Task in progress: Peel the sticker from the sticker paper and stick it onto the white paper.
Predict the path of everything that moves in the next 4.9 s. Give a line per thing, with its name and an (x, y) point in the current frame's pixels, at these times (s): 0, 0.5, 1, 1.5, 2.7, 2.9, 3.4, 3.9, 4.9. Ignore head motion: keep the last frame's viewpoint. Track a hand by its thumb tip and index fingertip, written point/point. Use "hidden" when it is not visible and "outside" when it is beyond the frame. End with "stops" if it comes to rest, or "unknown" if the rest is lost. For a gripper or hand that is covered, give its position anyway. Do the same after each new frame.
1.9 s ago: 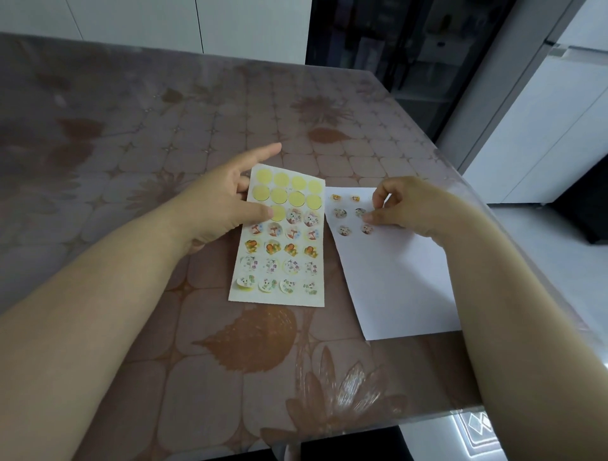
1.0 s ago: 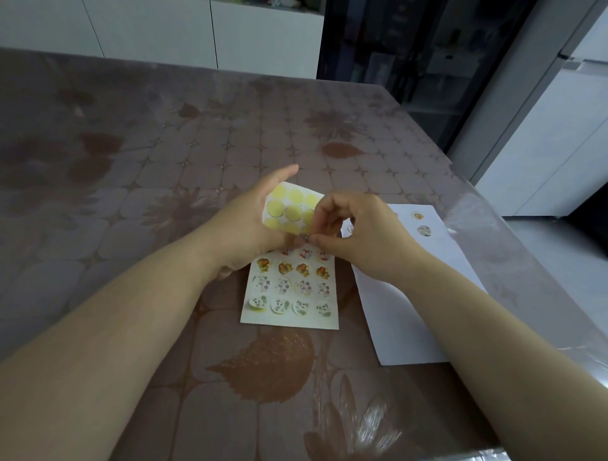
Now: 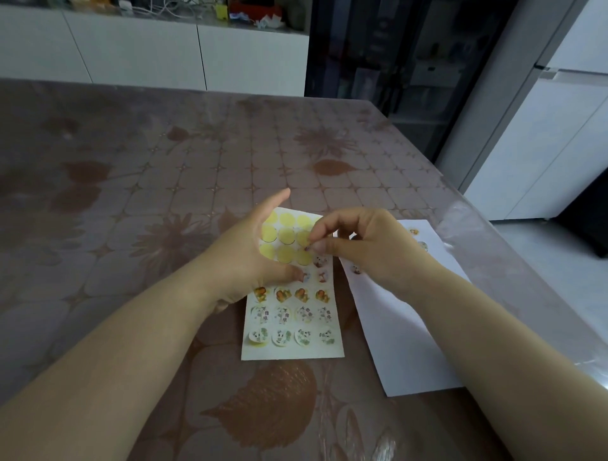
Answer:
yellow sticker sheet: (293, 283) (290, 271) (292, 271) (292, 270) (290, 277) (289, 278) (286, 282) (283, 274) (285, 269)
round pastel cartoon sticker: (309, 247) (407, 264) stops
round pastel cartoon sticker: (321, 260) (314, 246) (316, 246) (317, 245) (316, 244) (316, 246) (313, 250) (350, 214) (430, 268)
round pink and blue sticker: (304, 277) (299, 263) (299, 262) (302, 261) (301, 263) (301, 263) (299, 267) (295, 260) (295, 255)
round pink and blue sticker: (322, 277) (317, 262) (318, 261) (319, 260) (319, 262) (318, 262) (317, 267) (312, 259) (311, 254)
orange cartoon sticker: (260, 294) (258, 284) (259, 284) (261, 284) (258, 284) (257, 285) (254, 287) (252, 282) (252, 279)
orange cartoon sticker: (282, 295) (279, 283) (280, 283) (283, 282) (281, 283) (279, 284) (277, 287) (274, 281) (274, 277)
orange cartoon sticker: (301, 295) (299, 281) (299, 281) (302, 281) (300, 283) (298, 283) (296, 287) (293, 279) (294, 275)
orange cartoon sticker: (322, 296) (319, 281) (319, 281) (322, 279) (320, 282) (319, 283) (316, 288) (313, 279) (313, 274)
round white and purple sticker: (259, 315) (260, 304) (260, 304) (262, 304) (257, 305) (256, 305) (254, 308) (252, 302) (254, 299)
left hand: (307, 281)/(297, 186) (303, 265)/(287, 180) (302, 266)/(291, 183) (307, 265)/(293, 183) (304, 265)/(288, 177) (304, 268)/(289, 179) (306, 273)/(287, 181) (294, 264)/(271, 180) (294, 259)/(275, 183)
right hand: (308, 244)/(307, 242) (399, 269)/(399, 236) (395, 266)/(412, 240) (352, 226)/(363, 223) (312, 246)/(316, 244) (312, 247)/(315, 245) (309, 252)/(313, 247) (347, 213)/(352, 217) (421, 271)/(429, 243)

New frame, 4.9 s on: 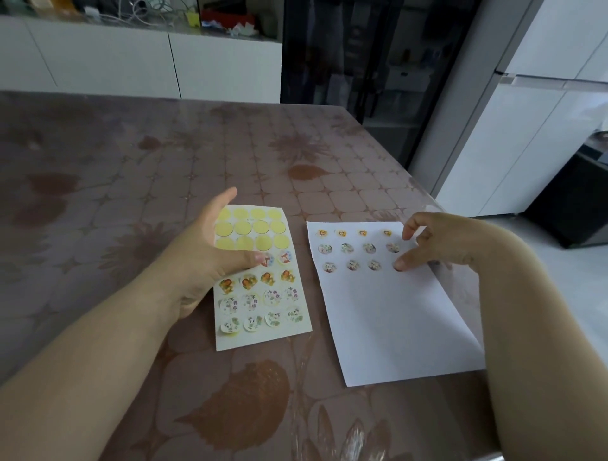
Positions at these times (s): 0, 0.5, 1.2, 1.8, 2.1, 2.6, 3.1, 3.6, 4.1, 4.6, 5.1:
yellow sticker sheet: (258, 274) (256, 269) (260, 285) (263, 277) (231, 254) (240, 262) (245, 262) (253, 275) (254, 269) stops
round pastel cartoon sticker: (399, 265) (371, 251) stops
round pink and blue sticker: hidden hidden (238, 267) (256, 248) (324, 267) (309, 279) stops
round pink and blue sticker: hidden hidden (259, 265) (253, 267) (218, 245) (229, 253) (233, 252) (244, 263) (255, 250) (338, 275) (334, 276)
round pink and blue sticker: (268, 259) (265, 253) (278, 262) (271, 265) (237, 242) (249, 251) (252, 250) (258, 256) (265, 263) stops
round pink and blue sticker: (284, 258) (282, 250) hidden hidden (254, 239) (266, 249) (270, 248) (276, 255) (283, 263) stops
orange cartoon sticker: (226, 285) (224, 281) (242, 288) (234, 287) (202, 268) (210, 274) (215, 275) (226, 284) (225, 287) hidden hidden
orange cartoon sticker: (248, 281) (246, 276) (251, 280) (256, 284) (224, 261) (232, 268) (237, 269) (248, 281) stops
orange cartoon sticker: (268, 278) (265, 271) (270, 277) (273, 281) (241, 258) (250, 266) (255, 266) (260, 273) (265, 280) stops
orange cartoon sticker: (287, 277) (285, 268) (289, 274) (292, 278) (260, 253) (270, 263) (274, 264) (278, 271) (283, 279) stops
round white and purple sticker: (228, 305) (228, 300) (248, 304) (240, 304) (205, 283) (213, 290) (218, 291) (229, 300) (226, 300) stops
left hand: (267, 263)/(246, 189) (264, 255)/(242, 183) (232, 253)/(249, 200) (227, 263)/(251, 202) (197, 238)/(209, 187) (209, 248)/(223, 195) (212, 247)/(227, 193) (246, 275)/(248, 197) (254, 290)/(256, 195) (251, 284)/(248, 183) (249, 283)/(250, 185)
right hand: (391, 268)/(398, 241) (363, 253)/(381, 230) (237, 269)/(237, 250) (251, 245)/(255, 244) (315, 268)/(318, 265) (301, 280)/(304, 275) (300, 274)/(329, 262) (243, 263)/(241, 251) (254, 246)/(259, 247) (327, 274)/(335, 272) (324, 275)/(336, 269)

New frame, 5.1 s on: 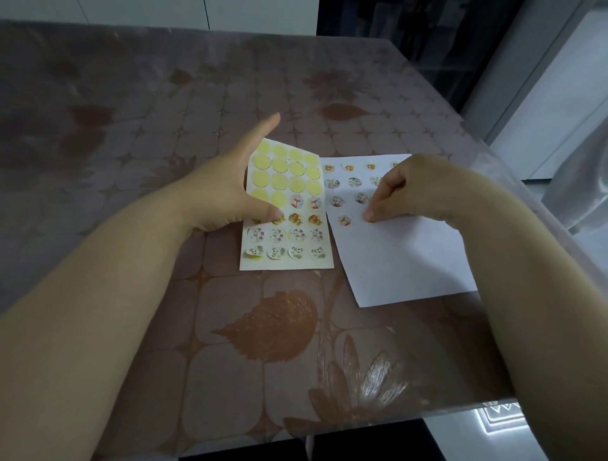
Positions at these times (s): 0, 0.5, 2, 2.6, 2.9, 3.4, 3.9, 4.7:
yellow sticker sheet: (287, 206) (289, 195) (285, 198) (286, 200) (286, 199) (286, 198) (290, 197) (293, 193)
round pink and blue sticker: (296, 202) (301, 189) (390, 194) (393, 218) stops
round pink and blue sticker: (315, 202) (321, 190) (315, 195) (317, 197) (317, 196) (316, 194) (319, 194) (319, 176)
orange cartoon sticker: (277, 221) (280, 208) (275, 213) (276, 214) (276, 213) (276, 212) (280, 210) (281, 201)
orange cartoon sticker: (295, 219) (299, 209) (294, 211) (295, 213) (295, 213) (294, 211) (299, 209) (301, 197)
orange cartoon sticker: (314, 220) (319, 210) (314, 214) (315, 215) (315, 215) (314, 213) (320, 211) (323, 194)
round white and purple sticker: (256, 234) (256, 227) (252, 227) (253, 228) (253, 228) (252, 227) (257, 228) (261, 222)
left hand: (281, 220)/(284, 115) (280, 209)/(285, 118) (282, 208)/(287, 126) (282, 211)/(288, 131) (282, 210)/(289, 131) (285, 208)/(289, 129) (289, 207)/(296, 127) (291, 171)/(292, 129)
right hand: (358, 217)/(370, 212) (362, 213)/(391, 204) (382, 198)/(386, 192) (382, 219)/(391, 200) (385, 217)/(406, 184) (383, 209)/(409, 192) (321, 180)/(328, 170) (313, 179)/(313, 158)

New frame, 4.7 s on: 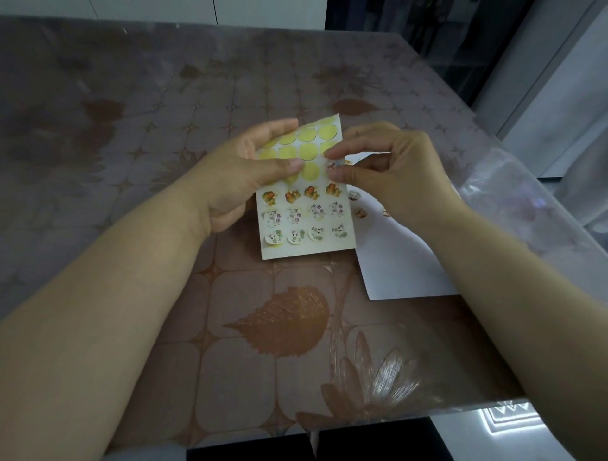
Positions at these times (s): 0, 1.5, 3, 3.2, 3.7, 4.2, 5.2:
yellow sticker sheet: (304, 188) (290, 194) (291, 195) (291, 191) (303, 199) (285, 155) (292, 163)
round pink and blue sticker: (333, 169) (442, 211) (436, 214) stops
orange cartoon sticker: (269, 198) (258, 198) (284, 205) (284, 196) (296, 184) (375, 235) (364, 237)
orange cartoon sticker: (292, 196) (280, 197) (304, 200) (300, 193) (288, 176) (276, 158) (284, 167)
orange cartoon sticker: (312, 192) (299, 195) (323, 197) (318, 190) (306, 173) (295, 155) (303, 166)
orange cartoon sticker: (333, 189) (320, 195) hidden hidden hidden (314, 154) (321, 165)
round white and purple sticker: (272, 217) (258, 216) (293, 225) (294, 215) hidden hidden hidden
left hand: (303, 165)/(304, 123) (292, 169)/(291, 129) (290, 177)/(309, 132) (292, 175)/(310, 131) (304, 225)/(325, 136) (265, 175)/(269, 101) (272, 185)/(284, 111)
right hand: (325, 174)/(325, 152) (433, 218)/(430, 185) (283, 207)/(280, 202) (287, 191)/(284, 190) (293, 183)/(302, 162) (364, 237)/(354, 212) (353, 236)/(395, 212)

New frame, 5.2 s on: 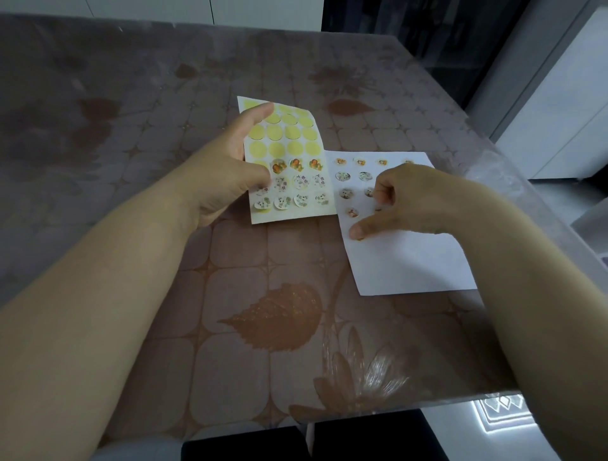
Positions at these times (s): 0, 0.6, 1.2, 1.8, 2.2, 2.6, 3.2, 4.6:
yellow sticker sheet: (287, 162) (292, 158) (299, 161) (292, 153) (310, 167) stops
orange cartoon sticker: (278, 166) (286, 166) (360, 177) (393, 235) (389, 236) stops
orange cartoon sticker: (297, 165) (303, 163) (309, 168) (303, 149) (321, 169) (321, 168) (327, 177) (411, 232)
orange cartoon sticker: (315, 164) (321, 163) (328, 168) (323, 145) (340, 166) (340, 167) hidden (340, 171)
left hand: (267, 184)/(279, 111) (277, 185)/(291, 113) (306, 190)/(303, 112) (297, 175)/(289, 106) (317, 193)/(313, 118) (316, 192)/(314, 116) (343, 199)/(324, 122) (327, 196)/(319, 121)
right hand: (346, 234)/(388, 210) (307, 166)/(305, 152) (350, 174)/(356, 177) (380, 236)/(386, 233) (375, 241)/(388, 235) (379, 242)/(417, 213) (331, 177)/(327, 171) (396, 228)/(431, 210)

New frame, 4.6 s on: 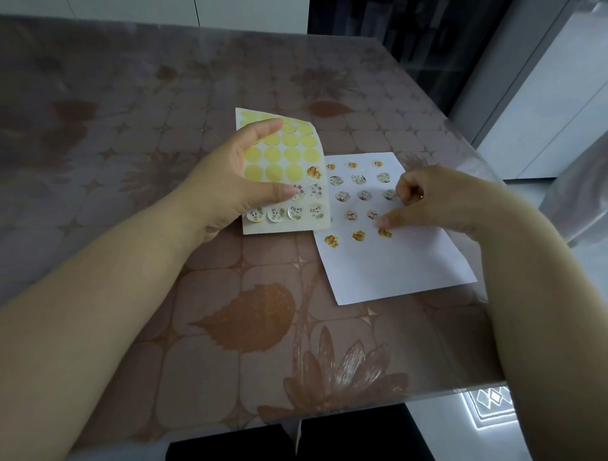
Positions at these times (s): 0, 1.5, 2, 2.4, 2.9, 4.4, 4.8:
yellow sticker sheet: (284, 171) (289, 167) (273, 158) (271, 160) (277, 158) (290, 154) (293, 149)
orange cartoon sticker: (313, 172) (321, 170) (382, 171) (407, 221) (410, 233) hidden hidden
left hand: (300, 197)/(293, 123) (304, 192)/(308, 131) (290, 179)/(287, 116) (267, 164)/(249, 86) (260, 171)/(251, 88) (312, 216)/(311, 116) (298, 206)/(313, 114)
right hand: (371, 227)/(405, 210) (322, 166)/(317, 161) (381, 178)/(377, 154) (405, 226)/(402, 217) (401, 226)/(405, 225) (288, 180)/(284, 176) (289, 181)/(284, 177)

